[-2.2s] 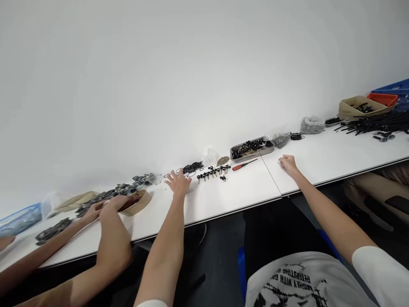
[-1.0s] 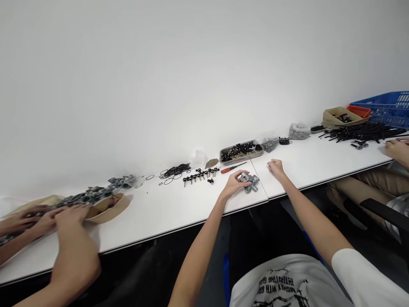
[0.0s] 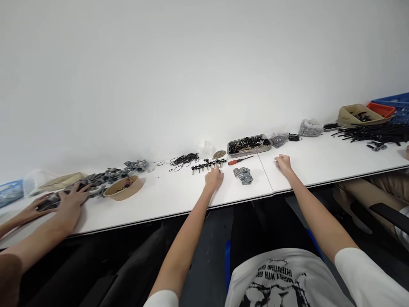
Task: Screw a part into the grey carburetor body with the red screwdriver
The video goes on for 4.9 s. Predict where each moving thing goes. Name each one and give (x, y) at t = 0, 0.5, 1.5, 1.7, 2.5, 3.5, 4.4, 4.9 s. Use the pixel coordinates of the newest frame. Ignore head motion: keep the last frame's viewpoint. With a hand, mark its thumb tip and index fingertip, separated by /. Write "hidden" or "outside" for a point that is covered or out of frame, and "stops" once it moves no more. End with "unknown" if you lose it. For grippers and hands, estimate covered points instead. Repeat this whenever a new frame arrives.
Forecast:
brass shaft with black lever head: (217, 173) (217, 173) (228, 179) (230, 175) (232, 177) (238, 175) stops
left hand: (221, 172)/(220, 169) (216, 176)/(216, 174) (235, 181)/(232, 179) (237, 179)/(232, 175) (233, 173)/(231, 175) (240, 173)/(238, 174) stops
right hand: (274, 154)/(274, 153) (274, 154)/(274, 154) (265, 158)/(266, 159) (250, 178)/(245, 165) (244, 183)/(243, 165) (244, 183)/(244, 165) stops

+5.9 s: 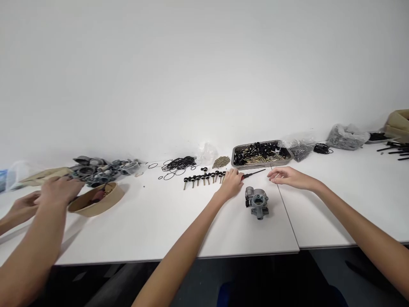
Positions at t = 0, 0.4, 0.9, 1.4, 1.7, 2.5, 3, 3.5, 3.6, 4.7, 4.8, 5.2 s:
red-handled screwdriver: (247, 176) (237, 164) (220, 140) (220, 148) (219, 148) (218, 138) (224, 139) (223, 139) (224, 138) (235, 144) (235, 144) (234, 141)
small brass valve disc: hidden hidden hidden hidden hidden (252, 170) (255, 197) stops
tiny brass screw: hidden hidden hidden hidden (224, 164) (227, 158) (233, 159) (233, 161) (236, 161) (245, 169) stops
left hand: (242, 181)/(243, 178) (238, 165)/(237, 162) (224, 137)/(219, 139) (225, 145)/(220, 146) (224, 145)/(219, 146) (224, 134)/(219, 135) (230, 137)/(226, 134) (231, 138)/(228, 132) (232, 138)/(229, 132) (243, 144)/(241, 139) (242, 144)/(241, 139) (241, 141)/(241, 132)
right hand: (270, 180)/(268, 178) (263, 166)/(261, 168) (259, 156)/(259, 157) (258, 163)/(259, 163) (260, 162)/(261, 161) (251, 169)/(251, 170) (253, 192)/(252, 196) (251, 189)/(249, 188) (247, 179)/(247, 177) (244, 177)/(248, 178) (244, 176)/(249, 178) (240, 173)/(248, 177)

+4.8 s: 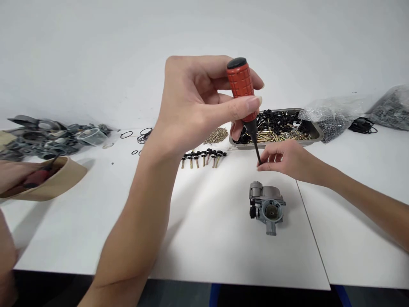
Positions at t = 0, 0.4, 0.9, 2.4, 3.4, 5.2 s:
red-handled screwdriver: (247, 111) (246, 101) (237, 92) (289, 151) (279, 169) (305, 182)
tiny brass screw: (260, 164) (259, 164) (256, 170) (274, 214) hidden hidden
left hand: (268, 111)/(268, 95) (268, 100)/(269, 74) (260, 89)/(249, 5) (308, 156)/(328, 121) unknown
right hand: (254, 169)/(260, 170) (248, 167)/(259, 170) (248, 171)/(255, 173) (279, 240)/(251, 212) (279, 249)/(252, 213) unknown

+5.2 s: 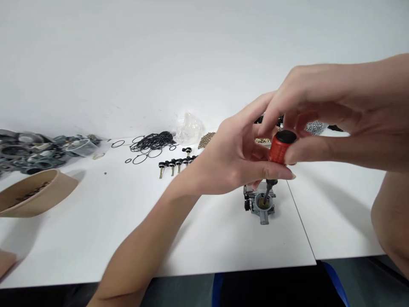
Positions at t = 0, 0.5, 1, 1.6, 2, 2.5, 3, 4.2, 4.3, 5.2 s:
grey carburetor body: (261, 202) (261, 202) (261, 202) (261, 202) (261, 202) (261, 202) (277, 233) hidden hidden hidden
red-handled screwdriver: (275, 166) (280, 170) (285, 168) (281, 182) (279, 191) (277, 174) (286, 174) (277, 180) (252, 171) (227, 181)
left hand: (295, 176)/(307, 125) (294, 177)/(322, 121) (298, 178)/(322, 117) (304, 185)/(311, 97) (305, 185)/(291, 124) (297, 168)/(279, 137) (312, 166)/(308, 128) (292, 144)/(286, 146) (240, 139)/(241, 146) (210, 173)/(208, 175)

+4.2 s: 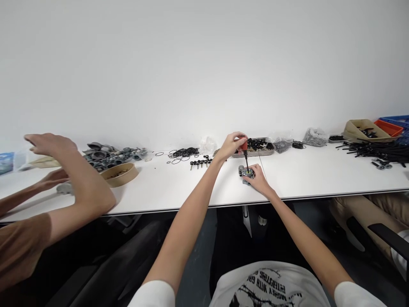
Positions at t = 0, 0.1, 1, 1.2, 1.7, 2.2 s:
grey carburetor body: (247, 173) (248, 174) (310, 158) (322, 155) (330, 161) (330, 161)
red-handled screwdriver: (245, 151) (237, 151) (227, 168) (228, 168) stops
left hand: (247, 138)/(247, 140) (233, 139)/(234, 142) (219, 162)/(218, 165) (224, 165)/(220, 166) (224, 168)/(221, 167) (224, 169)/(221, 169)

